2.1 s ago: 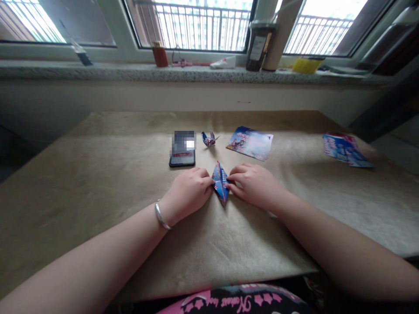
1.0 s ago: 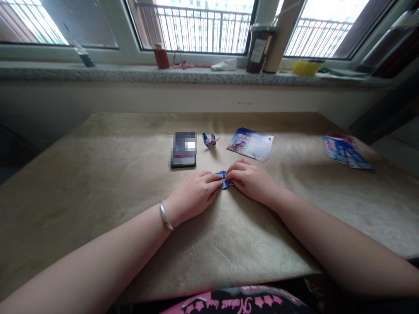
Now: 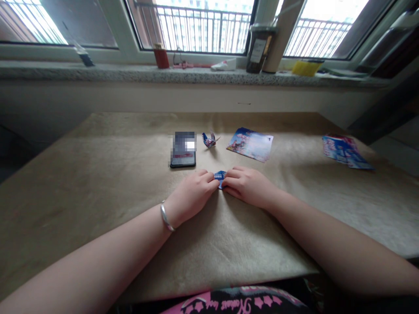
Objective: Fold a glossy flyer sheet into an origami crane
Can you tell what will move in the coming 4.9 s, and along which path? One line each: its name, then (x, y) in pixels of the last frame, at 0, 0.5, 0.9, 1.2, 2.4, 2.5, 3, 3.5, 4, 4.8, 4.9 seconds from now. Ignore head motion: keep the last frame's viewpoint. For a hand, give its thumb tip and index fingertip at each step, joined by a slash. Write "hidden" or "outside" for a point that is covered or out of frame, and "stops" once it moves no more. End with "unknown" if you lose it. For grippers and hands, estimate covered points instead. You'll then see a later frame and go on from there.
left hand: (214, 187)/(215, 189) (216, 187)/(214, 190) (218, 186)/(213, 187) (219, 187)/(213, 188) (215, 188)/(222, 185) (215, 189)/(222, 186) (215, 189)/(220, 186) (216, 188)/(220, 187) (217, 189)/(223, 185) (214, 189)/(216, 190) (214, 189)/(216, 190)
right hand: (223, 189)/(222, 188) (224, 188)/(224, 188) (225, 185)/(223, 186) (225, 187)/(225, 188) (226, 181)/(231, 184) (226, 180)/(231, 183) (226, 181)/(230, 183) (225, 181)/(228, 181) (230, 183)/(227, 187) stops

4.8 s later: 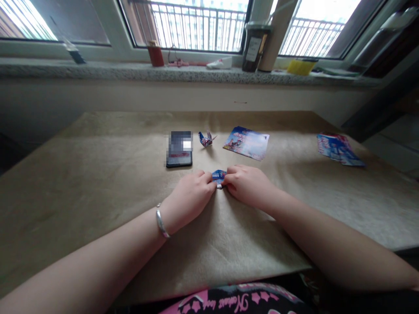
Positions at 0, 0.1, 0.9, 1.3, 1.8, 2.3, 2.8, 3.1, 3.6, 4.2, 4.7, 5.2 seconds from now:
left hand: (211, 188)/(212, 190) (211, 188)/(213, 190) (210, 187)/(213, 190) (209, 189)/(210, 192) (210, 188)/(211, 192) (209, 187)/(210, 190) (210, 187)/(213, 185) (211, 188)/(218, 184) (213, 186)/(216, 184) (214, 187)/(219, 180) (214, 187)/(213, 187) (214, 185)/(209, 185)
right hand: (228, 183)/(227, 187) (228, 183)/(226, 187) (231, 186)/(227, 188) (233, 187)/(231, 190) (232, 187)/(229, 190) (234, 187)/(231, 190) (225, 183)/(222, 178) (226, 181)/(222, 175) (228, 185)/(225, 185) (222, 187)/(221, 183) (220, 186)/(218, 182) (218, 188)/(217, 185)

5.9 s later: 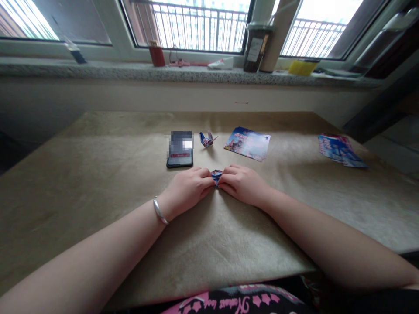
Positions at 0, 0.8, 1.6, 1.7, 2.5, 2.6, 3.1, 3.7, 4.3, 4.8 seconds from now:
left hand: (214, 186)/(213, 187) (213, 189)/(217, 189) (214, 188)/(217, 187) (214, 190)/(218, 188) (212, 189)/(218, 188) (212, 189)/(219, 187) (209, 190)/(215, 190) (208, 188)/(212, 191) (205, 191)/(209, 194) (207, 189)/(211, 189)
right hand: (219, 186)/(219, 185) (221, 181)/(226, 184) (223, 180)/(227, 182) (224, 180)/(227, 182) (223, 182)/(221, 184) (224, 184)/(221, 186) (228, 183)/(224, 187) (235, 184)/(228, 188) (239, 185)/(232, 189) (233, 182)/(231, 181)

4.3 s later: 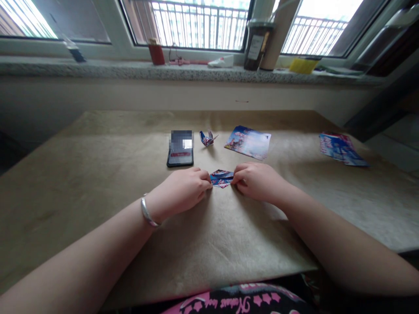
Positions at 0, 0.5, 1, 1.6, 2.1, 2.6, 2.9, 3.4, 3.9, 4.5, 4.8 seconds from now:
left hand: (204, 189)/(208, 192) (206, 187)/(211, 187) (206, 185)/(213, 182) (210, 185)/(220, 165) (210, 183)/(215, 175) (210, 185)/(217, 179) (214, 185)/(219, 178) (215, 187)/(217, 187) (214, 184)/(219, 183) stops
right hand: (239, 183)/(232, 186) (233, 180)/(231, 179) (225, 179)/(224, 170) (226, 183)/(223, 169) (227, 180)/(225, 177) (229, 182)/(226, 182) (226, 180)/(226, 181) (226, 184)/(227, 185) (224, 185)/(224, 184) stops

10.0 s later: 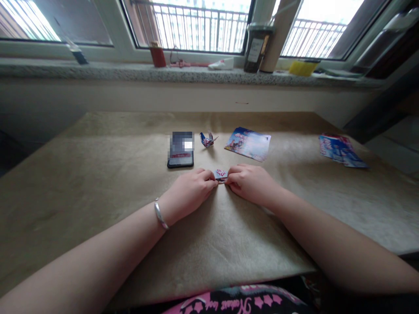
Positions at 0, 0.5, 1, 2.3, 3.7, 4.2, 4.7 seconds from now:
left hand: (214, 187)/(217, 187) (208, 188)/(210, 189) (210, 189)/(207, 191) (210, 188)/(215, 187) (207, 185)/(215, 179) (215, 188)/(219, 178) (211, 188)/(216, 180)
right hand: (231, 182)/(228, 186) (233, 183)/(230, 186) (234, 182)/(229, 185) (237, 181)/(234, 185) (231, 181)/(222, 181) (226, 184)/(221, 179) (223, 187)/(223, 180)

